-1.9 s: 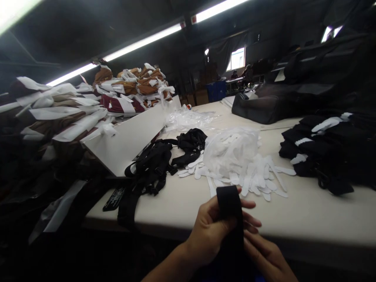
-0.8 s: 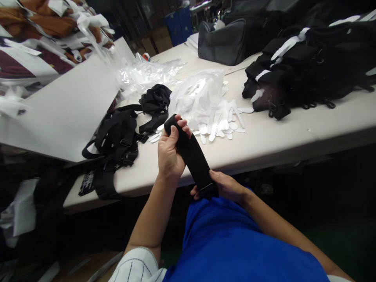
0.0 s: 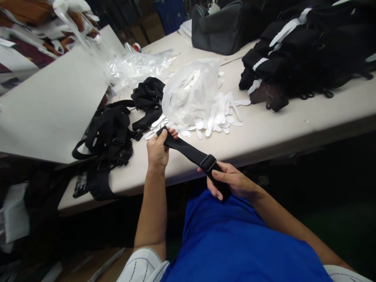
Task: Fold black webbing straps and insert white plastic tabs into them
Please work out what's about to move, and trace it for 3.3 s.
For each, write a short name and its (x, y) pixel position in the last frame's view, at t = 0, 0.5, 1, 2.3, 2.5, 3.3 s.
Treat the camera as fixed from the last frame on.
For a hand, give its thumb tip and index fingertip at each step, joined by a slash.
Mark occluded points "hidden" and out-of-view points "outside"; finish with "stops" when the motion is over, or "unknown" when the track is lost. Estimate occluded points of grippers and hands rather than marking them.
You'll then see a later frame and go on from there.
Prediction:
black webbing strap: (197, 158) (213, 155) (218, 158) (221, 191) (220, 193) (210, 191)
white plastic tab: hidden hidden hidden hidden (219, 119) (227, 116)
right hand: (212, 171)/(199, 170) (221, 159)/(206, 156) (220, 145)/(216, 143) (211, 117)/(212, 112) (214, 116)/(216, 110) (224, 109)/(229, 105)

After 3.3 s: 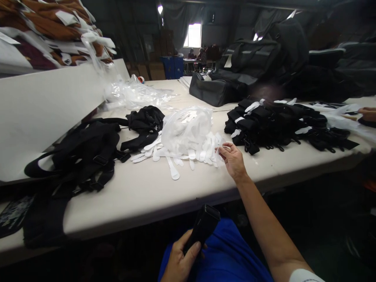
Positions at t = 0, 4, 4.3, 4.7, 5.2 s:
black webbing strap: (201, 230) hidden (216, 199) (218, 196) (220, 216)
white plastic tab: (219, 153) hidden (205, 186) (209, 192) (216, 216)

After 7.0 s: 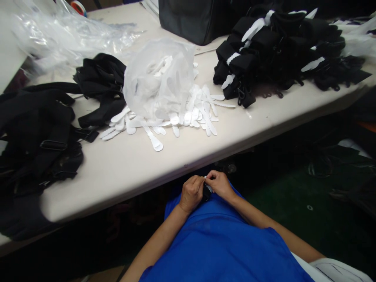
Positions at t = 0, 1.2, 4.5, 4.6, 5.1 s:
black webbing strap: (102, 112) (102, 112) hidden outside (202, 169)

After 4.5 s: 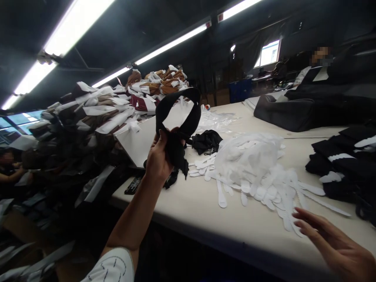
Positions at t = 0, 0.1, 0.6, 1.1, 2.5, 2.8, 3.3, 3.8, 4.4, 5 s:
black webbing strap: (177, 133) (193, 157) (272, 264) (288, 280) (255, 258) (246, 219) (257, 221) (261, 238) (236, 224) (234, 227)
left hand: (164, 129)/(168, 132) (176, 148)/(183, 150) (251, 231)/(262, 237) (270, 263)/(283, 281) (252, 241)/(267, 225) (214, 174)/(225, 170) (267, 220)/(270, 212) (264, 204)/(265, 208) (230, 172)/(232, 170) (216, 174)/(215, 168)

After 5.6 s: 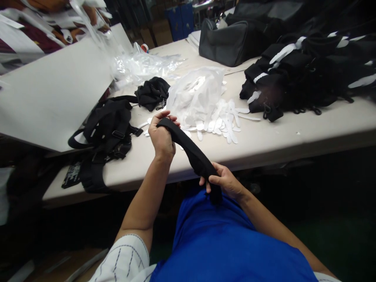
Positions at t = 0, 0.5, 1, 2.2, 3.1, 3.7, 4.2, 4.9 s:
black webbing strap: (194, 155) (196, 155) (214, 168) (228, 176) (234, 177) (225, 180) (213, 192) (221, 175)
white plastic tab: hidden hidden hidden hidden hidden hidden (231, 133) (209, 157)
left hand: (172, 121)/(169, 113) (185, 119)/(182, 112) (242, 213)/(264, 227) (235, 202)/(218, 165) (232, 205)/(228, 175) (215, 193)/(224, 193) (208, 192)/(217, 201) (209, 190)/(214, 188)
right hand: (212, 177)/(205, 172) (212, 176)/(208, 181) (206, 171)/(205, 173) (226, 157)/(225, 152) (233, 156)/(232, 153) (230, 160)/(229, 155) (228, 128)/(231, 130) (214, 163)/(214, 161)

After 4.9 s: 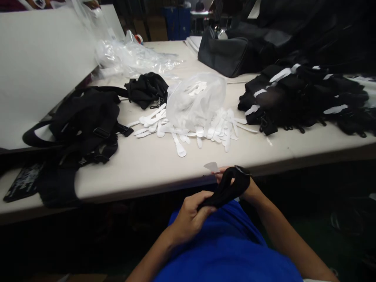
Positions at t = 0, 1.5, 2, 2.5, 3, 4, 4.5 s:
black webbing strap: (226, 190) (216, 200) (214, 205) (214, 205) (214, 204) (211, 207) (219, 208)
white plastic tab: (213, 168) (218, 195) (218, 196) (218, 196) (217, 197) (214, 192) (221, 197)
left hand: (215, 207)/(218, 203) (215, 201)/(216, 193) (212, 189)/(213, 193) (212, 189)/(214, 193) (211, 191)/(214, 190) (212, 190)/(213, 188) (219, 196)/(220, 199)
right hand: (219, 176)/(216, 173) (220, 192)/(217, 193) (217, 190)/(217, 194) (214, 191)/(214, 190) (216, 190)/(214, 190) (217, 192)/(215, 191) (224, 195)/(223, 204)

